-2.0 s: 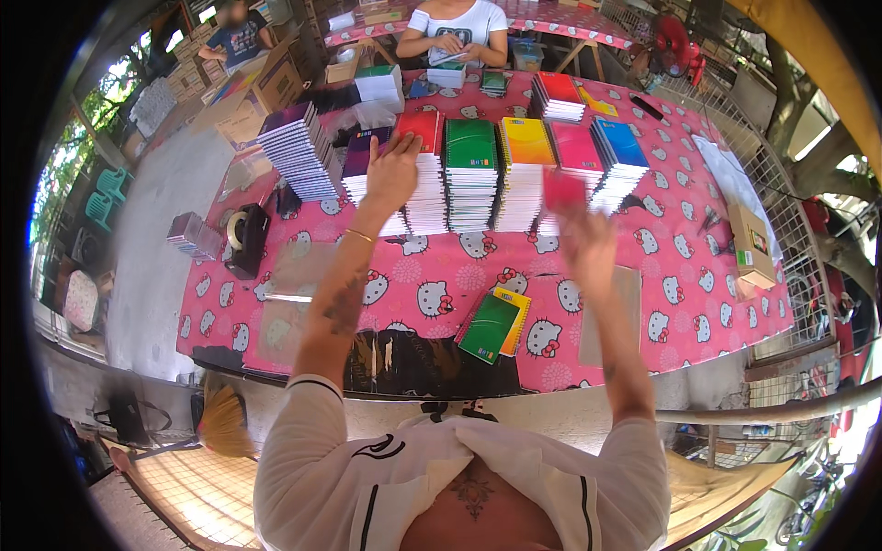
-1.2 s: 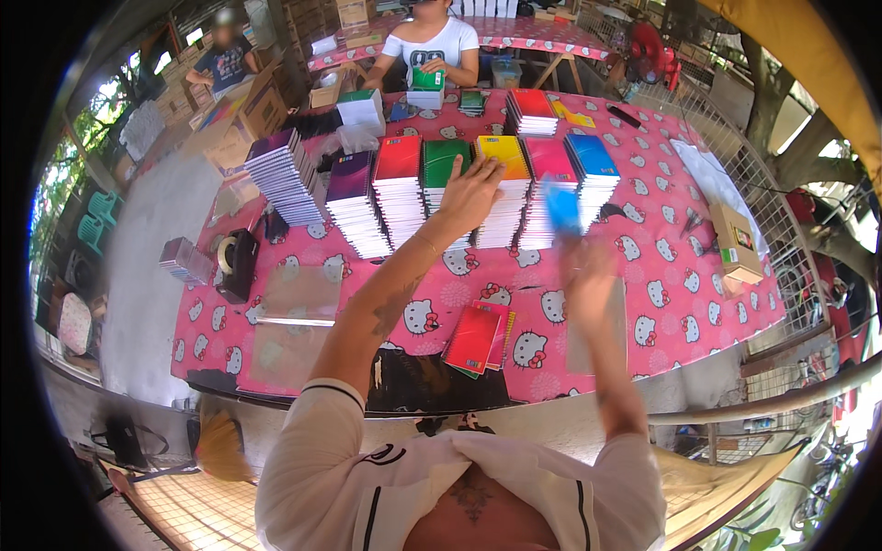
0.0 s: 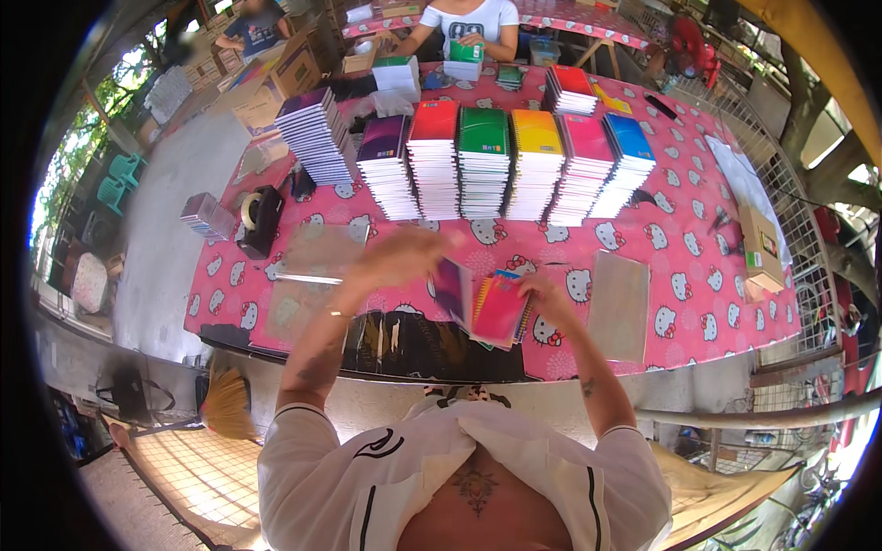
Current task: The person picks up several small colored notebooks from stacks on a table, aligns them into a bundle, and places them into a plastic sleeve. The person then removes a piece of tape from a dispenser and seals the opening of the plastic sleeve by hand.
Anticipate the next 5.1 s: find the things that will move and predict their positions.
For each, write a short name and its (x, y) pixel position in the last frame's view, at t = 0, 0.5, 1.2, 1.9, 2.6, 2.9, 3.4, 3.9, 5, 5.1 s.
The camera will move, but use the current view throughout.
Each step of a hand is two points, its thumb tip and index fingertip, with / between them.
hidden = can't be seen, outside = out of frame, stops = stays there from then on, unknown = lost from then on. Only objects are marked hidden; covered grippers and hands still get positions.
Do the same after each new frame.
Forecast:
bundle of small colored notebooks: (498, 309) (498, 306) (426, 331) (429, 324) (363, 300) (314, 272) (324, 271) stops
left hand: (448, 240)/(443, 260) (491, 297)/(478, 284) (423, 350)/(427, 307) (419, 345)/(420, 292) (359, 293)/(347, 276) (304, 258)/(311, 267) (302, 258)/(309, 269) (294, 302)/(296, 300) (331, 240)/(332, 235) (328, 241)/(330, 236)
right hand: (530, 295)/(518, 286) (508, 297)/(506, 295) (419, 355)/(467, 304) (421, 341)/(447, 307) (392, 315)/(411, 278) (352, 302)/(356, 264) (349, 271)/(355, 273) (342, 315)/(342, 308) (306, 306)/(304, 280) (306, 306)/(304, 279)

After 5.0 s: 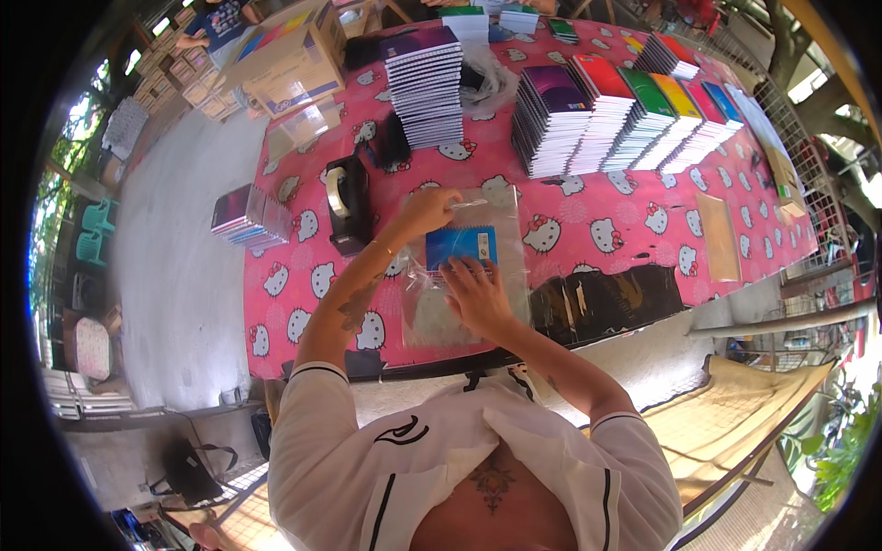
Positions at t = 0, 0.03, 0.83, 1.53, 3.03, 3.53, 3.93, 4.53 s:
left hand: (452, 213)/(452, 207) (451, 215)/(451, 209) (454, 258)/(458, 248) (417, 258)/(410, 234) (338, 243)/(341, 242) (402, 248)/(401, 252) (457, 262)/(436, 267) (430, 264)/(431, 252)
right hand: (451, 300)/(446, 268) (451, 299)/(446, 267) (450, 293)/(447, 261) (482, 280)/(475, 253) (481, 280)/(475, 259) (481, 279)/(475, 260) (474, 280)/(471, 254) (500, 203)/(489, 227)

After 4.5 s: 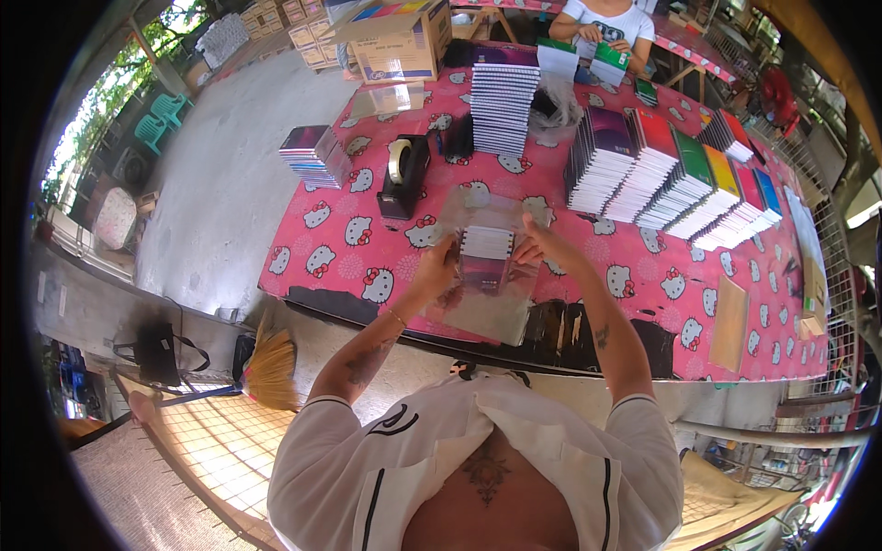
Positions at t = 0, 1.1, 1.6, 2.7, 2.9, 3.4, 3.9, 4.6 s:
clear plastic sleeve: (485, 258) (467, 254) (485, 250) (478, 261) (479, 259) (480, 259) (484, 261) (493, 266)
left hand: (451, 250)/(455, 240) (450, 230)/(459, 219) (483, 232)/(487, 227) (475, 255)/(477, 238) (484, 240)/(482, 222) (379, 192)/(377, 195) (404, 204)/(401, 203) (496, 247)/(491, 209)
right hand: (527, 214)/(512, 235) (455, 253)/(460, 232) (491, 282)/(490, 249) (491, 260)/(491, 247) (492, 250)/(495, 221) (489, 243)/(502, 223) (495, 246)/(509, 225) (515, 274)/(516, 267)

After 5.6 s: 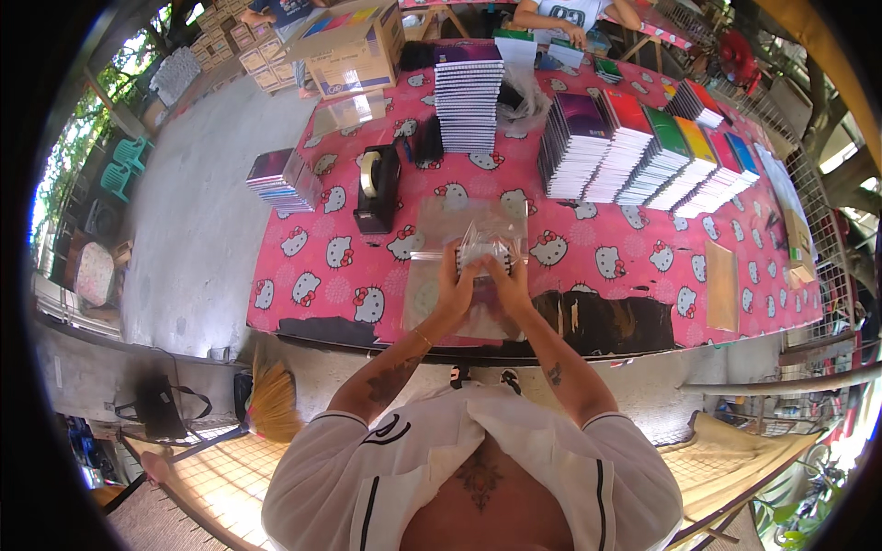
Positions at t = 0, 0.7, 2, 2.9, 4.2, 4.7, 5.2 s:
clear plastic sleeve: (482, 255) (471, 267) (485, 266) (487, 273) (484, 269) (485, 266) (477, 269)
left hand: (477, 260)/(468, 238) (368, 211)/(370, 210) (486, 250)/(497, 232) (473, 275)/(481, 249) (368, 204)/(369, 205) (416, 226)/(414, 223) (458, 241)/(463, 233)
right hand: (487, 254)/(490, 239) (464, 272)/(467, 253) (483, 302)/(479, 265) (487, 282)/(487, 242) (492, 258)/(494, 237) (492, 259)/(496, 236) (506, 257)/(505, 235)

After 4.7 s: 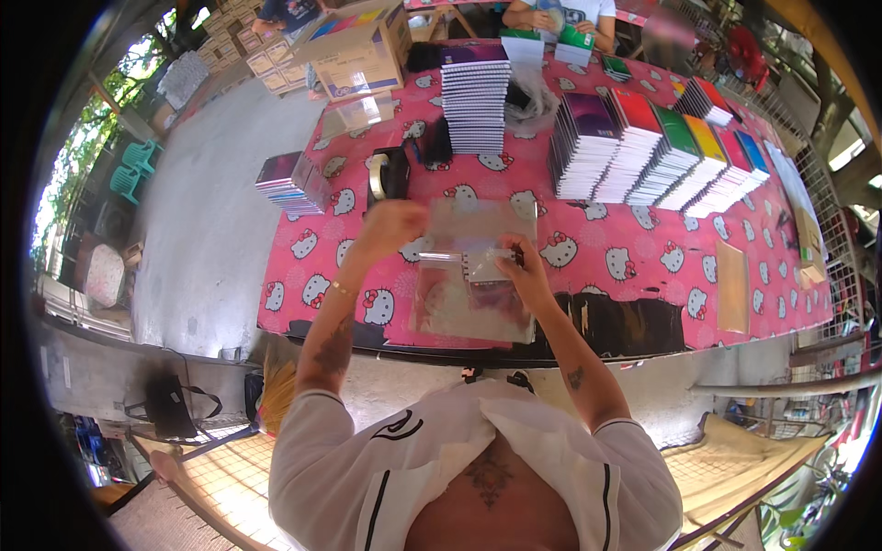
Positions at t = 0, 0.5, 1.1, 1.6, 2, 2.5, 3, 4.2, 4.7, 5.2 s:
bundle of small colored notebooks: (489, 270) (482, 272) (262, 166) (250, 165) (280, 164) stops
bundle of small colored notebooks: hidden hidden hidden hidden hidden (773, 150) (658, 295) (677, 302) stops
clear plastic sleeve: (489, 270) (482, 272) (262, 166) (250, 165) (280, 164) stops
left hand: (419, 231)/(417, 227) (462, 244)/(467, 236) (255, 165)/(259, 183) (253, 169)/(261, 187) (568, 153)/(566, 124) (732, 220)/(741, 189) (640, 288)/(637, 259) (671, 152)/(681, 136) (679, 266)/(660, 260) (699, 157)/(708, 145)
right hand: (496, 262)/(500, 238) (510, 260)/(510, 237) (523, 278)/(523, 264) (570, 295)/(572, 288) (734, 200)/(743, 191) (769, 166)/(776, 162) (705, 207)/(709, 179) (701, 170)/(705, 149) (682, 256)/(675, 239) (702, 273)/(704, 258)

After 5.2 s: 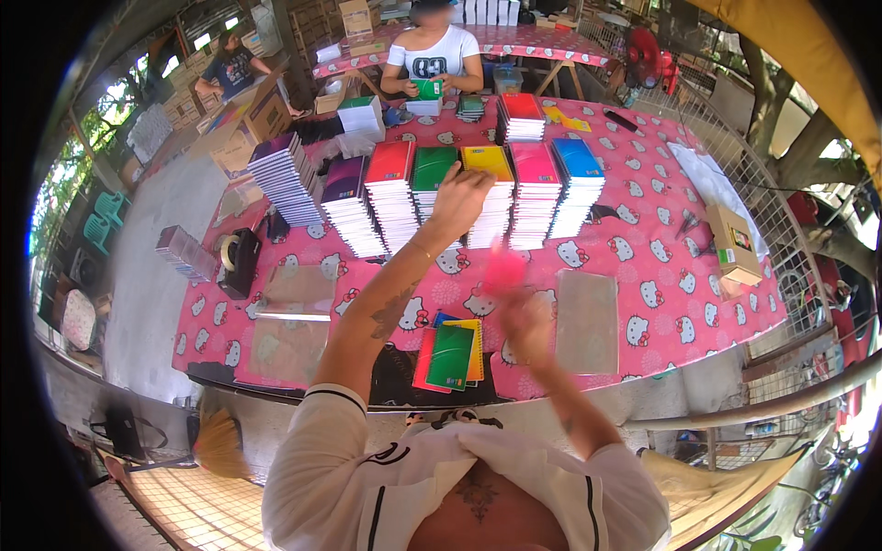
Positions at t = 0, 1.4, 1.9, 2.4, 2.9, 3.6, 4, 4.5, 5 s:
bundle of small colored notebooks: (449, 354) (458, 345) (438, 352) (423, 357) (424, 383) (415, 352) stops
left hand: (482, 187)/(492, 169) (440, 375)/(444, 356) (417, 353)/(426, 327) (406, 364)/(412, 326) (400, 389)/(414, 376) (423, 379)/(409, 332) (423, 379)/(413, 331) (408, 377)/(409, 326) (402, 384)/(413, 372)
right hand: (496, 317)/(494, 300) (501, 328)/(496, 306) (449, 343)/(450, 337) (433, 351)/(443, 342) (439, 362)/(439, 358) (406, 371)/(446, 321) (405, 370)/(440, 326) (408, 380)/(433, 332) (438, 349)/(432, 333)

